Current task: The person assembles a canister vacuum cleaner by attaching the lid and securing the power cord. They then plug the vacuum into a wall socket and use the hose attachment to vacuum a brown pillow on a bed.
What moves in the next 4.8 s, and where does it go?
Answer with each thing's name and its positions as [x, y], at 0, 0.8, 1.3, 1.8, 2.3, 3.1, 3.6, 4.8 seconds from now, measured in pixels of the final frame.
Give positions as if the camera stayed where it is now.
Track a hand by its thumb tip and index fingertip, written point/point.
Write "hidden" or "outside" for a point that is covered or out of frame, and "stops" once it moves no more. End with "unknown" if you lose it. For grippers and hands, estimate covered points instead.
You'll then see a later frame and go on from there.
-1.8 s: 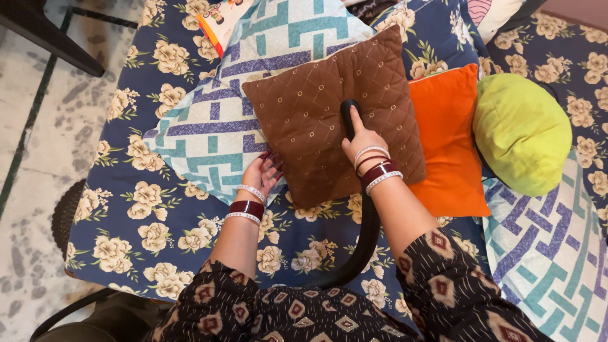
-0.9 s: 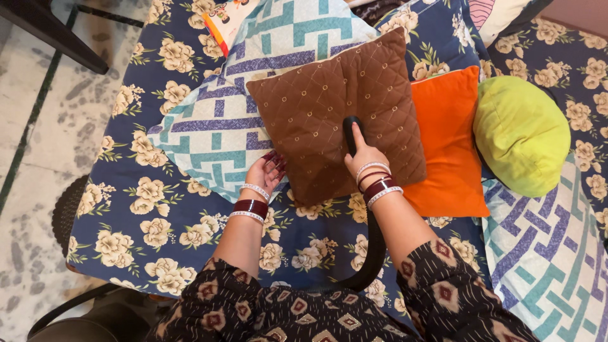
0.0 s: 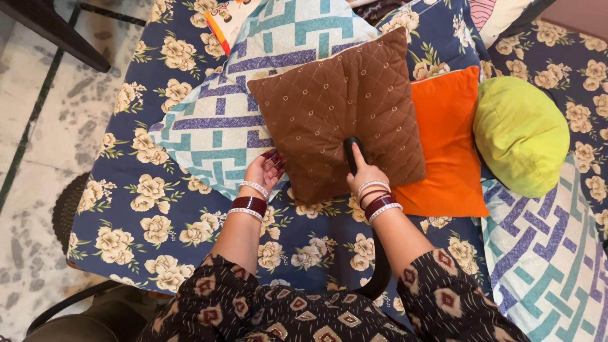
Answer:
brown quilted pillow: [337, 117] [345, 116] [349, 147] [289, 181] [228, 224] outside outside [146, 277]
black vacuum hose with nozzle: [353, 155] [312, 87] [316, 144] [319, 197] [292, 279] outside outside outside
left hand: [265, 155]/[274, 151] [279, 124]/[275, 118] [292, 146]/[286, 150] [250, 165]/[252, 156] [135, 272]/[151, 233] outside outside outside/[46, 310]
right hand: [350, 176]/[357, 142] [311, 107]/[317, 70] [318, 165]/[323, 129] [321, 222]/[323, 178] [303, 313]/[292, 252] outside outside outside

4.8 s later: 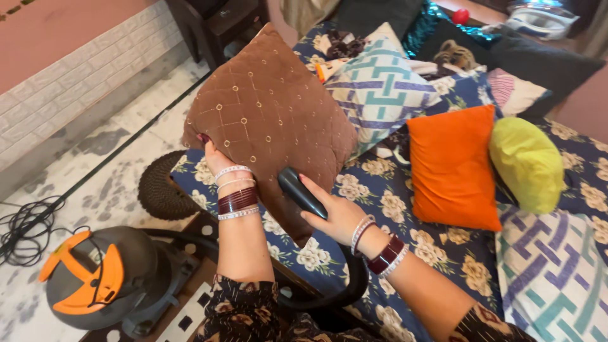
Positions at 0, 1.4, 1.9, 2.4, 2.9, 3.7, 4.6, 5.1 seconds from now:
brown quilted pillow: [271, 128] [302, 182] [297, 174] [293, 181] [303, 177] [299, 176] [292, 183] [298, 179]
black vacuum hose with nozzle: [301, 193] [289, 173] [305, 165] [332, 168] [332, 174] [340, 200] [352, 157] [346, 162]
left hand: [202, 135]/[220, 122] [266, 220]/[261, 219] [308, 215]/[284, 226] [317, 225]/[295, 237] [339, 225]/[306, 210] [329, 241]/[305, 226] [314, 232]/[299, 242] [321, 231]/[302, 239]
right hand: [305, 216]/[303, 174] [295, 182]/[287, 164] [315, 173]/[302, 157] [338, 179]/[330, 158] [339, 185]/[329, 163] [347, 211]/[336, 190] [353, 168]/[353, 147] [346, 172]/[346, 152]

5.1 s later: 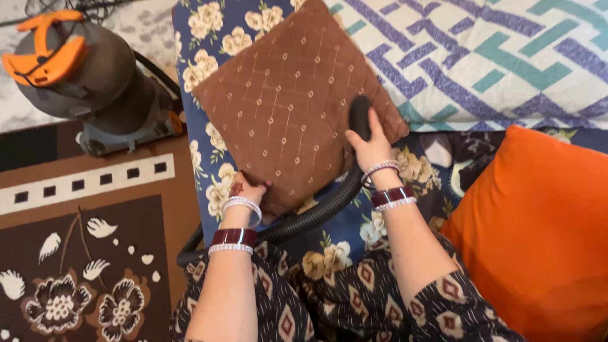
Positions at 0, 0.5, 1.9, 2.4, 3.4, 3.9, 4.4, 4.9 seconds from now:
black vacuum hose with nozzle: [360, 118] [317, 136] [291, 165] [262, 188] [337, 90] [340, 97] [325, 118] [311, 131]
left hand: [270, 183]/[245, 175] [267, 185]/[237, 173] [290, 177]/[279, 161] [259, 210]/[249, 198] [334, 112]/[324, 87] [342, 112]/[346, 86] [327, 137]/[330, 101] [316, 134]/[311, 118]
right hand: [347, 132]/[373, 105] [314, 159]/[327, 121] [350, 134]/[350, 123] [352, 134]/[350, 122] [350, 133]/[356, 117] stops

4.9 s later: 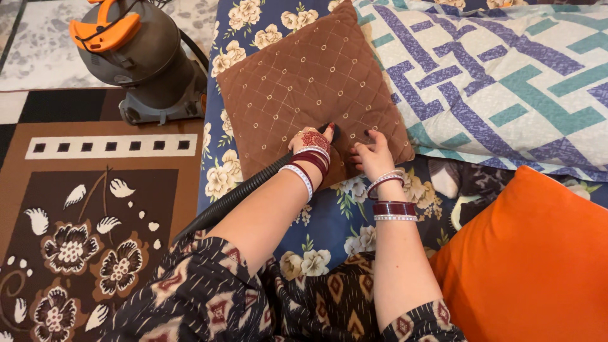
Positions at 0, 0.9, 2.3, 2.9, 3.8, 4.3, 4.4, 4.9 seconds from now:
black vacuum hose with nozzle: [320, 136] [307, 152] [275, 171] [261, 171] [240, 115] [235, 85] [240, 90] [235, 107]
left hand: [324, 140]/[323, 123] [304, 165]/[311, 140] [271, 173]/[275, 161] [248, 187]/[263, 155] [246, 127]/[231, 104] [241, 91]/[238, 86] [246, 98]/[237, 92] [243, 115]/[235, 104]
right hand: [358, 144]/[368, 132] [359, 144]/[372, 130] [345, 145]/[347, 136] [346, 144]/[346, 134] [318, 147]/[317, 131] [323, 139]/[323, 128] stops

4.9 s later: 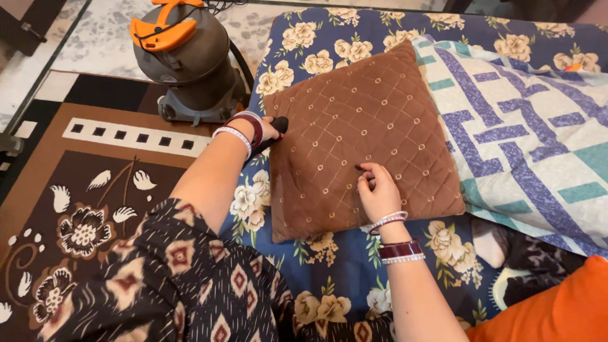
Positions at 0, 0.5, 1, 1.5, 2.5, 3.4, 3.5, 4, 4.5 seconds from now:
black vacuum hose with nozzle: [275, 128] [270, 144] [271, 163] [277, 179] [287, 197] [300, 212] [294, 191] [287, 98] [292, 110]
left hand: [282, 138]/[275, 124] [276, 153]/[270, 140] [278, 171]/[278, 159] [280, 190]/[277, 171] [293, 213]/[293, 184] [299, 229]/[302, 200] [299, 208]/[299, 182] [295, 107]/[279, 90] [290, 128]/[288, 99]

